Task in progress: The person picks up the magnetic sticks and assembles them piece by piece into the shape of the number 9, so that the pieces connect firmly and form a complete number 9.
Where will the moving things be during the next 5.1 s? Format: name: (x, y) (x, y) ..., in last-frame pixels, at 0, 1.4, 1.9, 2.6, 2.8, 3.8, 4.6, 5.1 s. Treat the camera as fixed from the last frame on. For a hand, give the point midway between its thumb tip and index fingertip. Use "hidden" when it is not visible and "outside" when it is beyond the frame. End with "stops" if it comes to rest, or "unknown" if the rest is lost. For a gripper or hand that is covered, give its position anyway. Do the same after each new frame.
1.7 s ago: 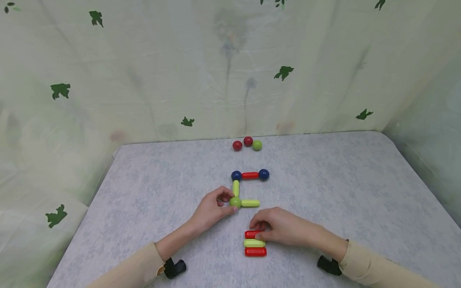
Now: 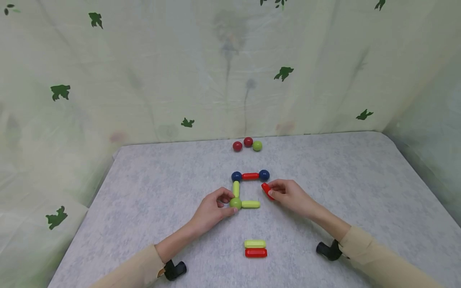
green magnetic ball: (257, 146) (257, 146) (257, 146) (257, 146) (257, 146) (257, 148) (261, 152) (265, 160)
right hand: (261, 191) (258, 188) (261, 185) (256, 156) (254, 150) (248, 149) (251, 153) (255, 161)

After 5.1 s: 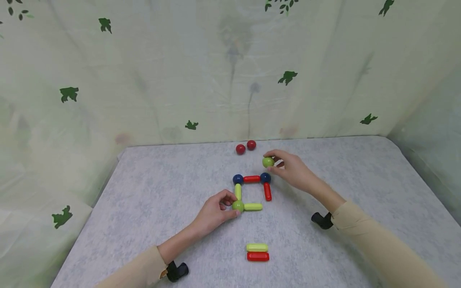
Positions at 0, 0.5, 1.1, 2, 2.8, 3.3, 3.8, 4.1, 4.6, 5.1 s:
green magnetic ball: (268, 162) (271, 185) (270, 203) stops
right hand: (258, 164) (262, 186) (261, 206) (260, 208) (263, 197) (262, 191) (260, 191) (260, 190) (261, 191) (265, 192)

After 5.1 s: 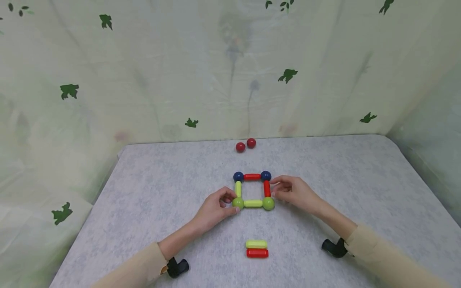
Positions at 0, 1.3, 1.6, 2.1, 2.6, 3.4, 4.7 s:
lime green magnetic stick: (256, 244) (256, 244) (256, 243) (262, 234) (271, 223) (271, 218) (270, 219)
right hand: (265, 189) (246, 243) (244, 243) (250, 234) (260, 219) (263, 215) (269, 206)

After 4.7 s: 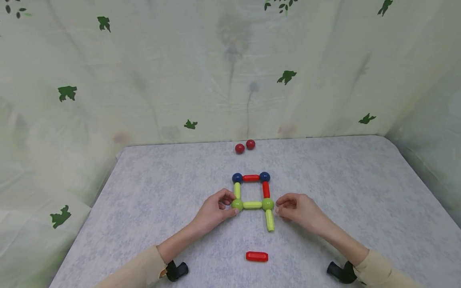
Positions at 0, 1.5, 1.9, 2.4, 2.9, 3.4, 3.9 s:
red magnetic ball: (251, 145) (251, 145) (250, 144) (252, 145) (253, 149) (257, 154) (266, 169)
right hand: (269, 208) (245, 145) (243, 143) (243, 146) (244, 148) (247, 155) (258, 170)

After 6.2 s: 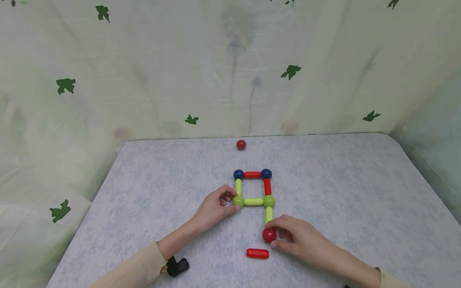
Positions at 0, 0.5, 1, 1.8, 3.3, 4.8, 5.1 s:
red magnetic stick: (258, 254) (258, 254) (258, 254) (258, 254) (256, 249) (256, 236) (255, 236)
left hand: (232, 201) (232, 201) (232, 201) (230, 201) (250, 252) (249, 237) (248, 237)

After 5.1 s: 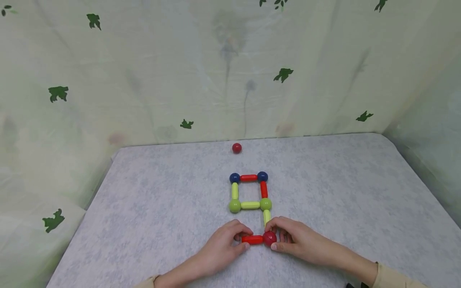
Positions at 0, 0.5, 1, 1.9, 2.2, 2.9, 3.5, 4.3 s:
red magnetic ball: (237, 148) (237, 148) (237, 148) (237, 148) (237, 148) (236, 148) (234, 149) (225, 156)
left hand: (245, 240) (232, 218) (217, 181) (218, 153) (222, 149) (231, 145) (228, 146) (219, 154)

